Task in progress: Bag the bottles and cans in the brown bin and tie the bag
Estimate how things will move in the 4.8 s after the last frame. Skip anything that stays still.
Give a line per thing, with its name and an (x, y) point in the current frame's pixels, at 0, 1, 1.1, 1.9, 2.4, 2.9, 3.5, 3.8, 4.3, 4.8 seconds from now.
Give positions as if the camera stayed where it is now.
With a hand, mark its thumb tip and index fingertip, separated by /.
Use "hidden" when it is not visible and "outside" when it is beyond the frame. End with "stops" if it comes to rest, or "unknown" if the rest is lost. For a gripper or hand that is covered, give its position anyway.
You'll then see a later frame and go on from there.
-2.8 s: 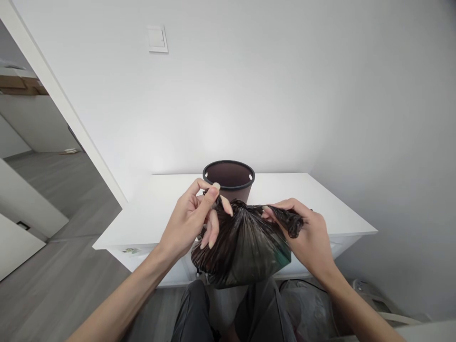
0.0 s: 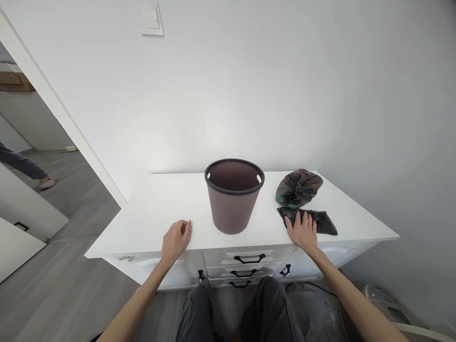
empty black bin liner: (310, 221) (310, 221) (310, 221) (301, 226) (290, 236) (272, 273) (248, 293) (242, 301) (241, 280) (232, 266)
left hand: (190, 223)/(188, 231) (191, 223)/(188, 231) (191, 223)/(188, 231) (190, 224)/(187, 232) (190, 224)/(188, 233) (236, 252)/(242, 253) (249, 265)/(244, 265) (231, 263)/(233, 250) (197, 246)/(197, 243) (156, 227)/(156, 226)
right hand: (288, 220)/(300, 213) (288, 220)/(299, 213) (287, 221)/(299, 213) (281, 232)/(291, 221) (289, 255)/(281, 231) (274, 255)/(263, 247) (246, 292)/(251, 271) (253, 281)/(243, 269) (279, 261)/(266, 251) (292, 252)/(280, 241)

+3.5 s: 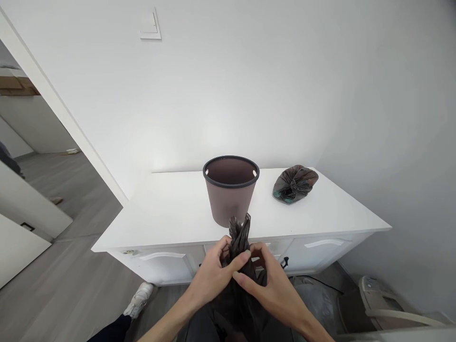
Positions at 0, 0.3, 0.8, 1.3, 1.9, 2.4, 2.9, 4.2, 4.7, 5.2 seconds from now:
empty black bin liner: (241, 271) (236, 276) (236, 260) (229, 249) (234, 264) (231, 264) (245, 261) hidden (167, 197) (229, 163)
left hand: (244, 250)/(240, 251) (227, 249)/(230, 239) (197, 235)/(197, 234) (159, 220)/(158, 219) (221, 265)/(222, 259) (182, 220)/(190, 202) (225, 259)/(232, 259) unknown
right hand: (242, 274)/(247, 257) (247, 263)/(238, 255) (272, 247)/(261, 240) (284, 239)/(274, 230) (248, 251)/(242, 253) (266, 248)/(276, 275) (271, 245)/(268, 272) unknown

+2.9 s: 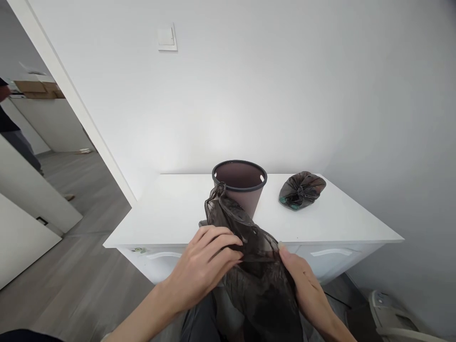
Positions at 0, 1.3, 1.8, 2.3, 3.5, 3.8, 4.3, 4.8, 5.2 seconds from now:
brown plastic bin: (240, 190) (240, 190) (240, 190) (240, 190) (240, 190) (240, 190) (240, 190) (240, 190) (230, 211)
empty black bin liner: (253, 261) hidden (182, 197) (239, 167) (240, 194) (235, 190) (234, 197) stops

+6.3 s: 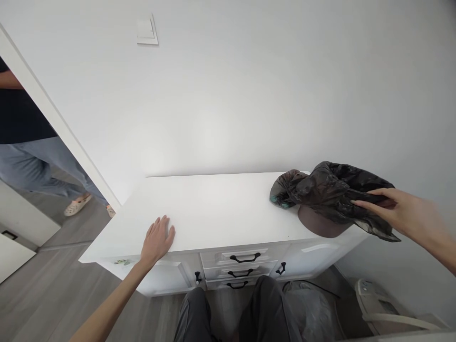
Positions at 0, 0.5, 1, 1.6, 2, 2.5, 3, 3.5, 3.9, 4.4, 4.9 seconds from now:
filled black trash bag: (287, 188) (287, 188) (287, 184) (268, 197) (241, 222) (237, 229) (231, 235) (230, 236) (225, 228) (225, 226) (218, 229)
left hand: (172, 228)/(169, 220) (174, 227)/(170, 218) (173, 226)/(170, 218) (174, 227)/(172, 219) (220, 227)/(227, 218) (215, 225)/(216, 224) (211, 229)/(210, 218) (214, 227)/(208, 212) (196, 226)/(188, 221) (212, 226)/(209, 226) (184, 227)/(179, 223)
right hand: (356, 206)/(367, 197) (300, 219)/(295, 207) (284, 201)/(290, 195) (259, 208)/(261, 195) (244, 240)/(234, 217) (243, 244)/(237, 222) (240, 236)/(236, 227) (242, 226)/(242, 228) (251, 216)/(252, 218) (229, 227)/(224, 220) (246, 216)/(248, 218)

